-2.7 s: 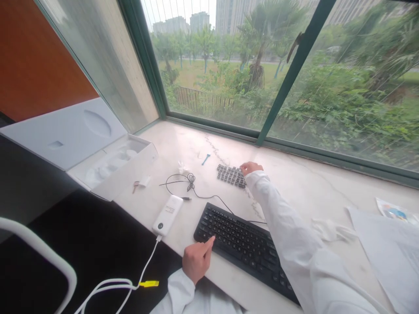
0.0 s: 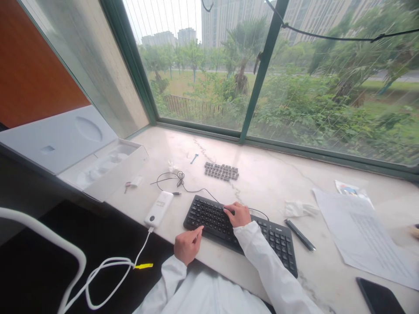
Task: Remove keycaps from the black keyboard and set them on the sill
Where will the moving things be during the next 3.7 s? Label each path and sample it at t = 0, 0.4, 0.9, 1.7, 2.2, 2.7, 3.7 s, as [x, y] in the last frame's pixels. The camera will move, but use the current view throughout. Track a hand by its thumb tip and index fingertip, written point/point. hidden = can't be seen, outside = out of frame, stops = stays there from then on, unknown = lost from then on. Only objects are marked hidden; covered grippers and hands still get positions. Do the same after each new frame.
left hand: [199, 233]/[204, 226] [199, 233]/[204, 227] [199, 233]/[203, 227] [199, 233]/[204, 227] [199, 234]/[204, 227] [199, 234]/[203, 227] [222, 213]/[223, 208]

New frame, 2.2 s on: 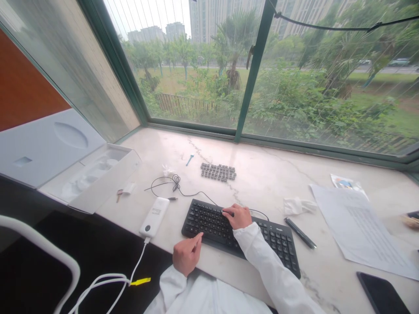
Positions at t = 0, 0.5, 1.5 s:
left hand: [198, 241]/[203, 233] [198, 241]/[203, 233] [221, 217]/[222, 211]

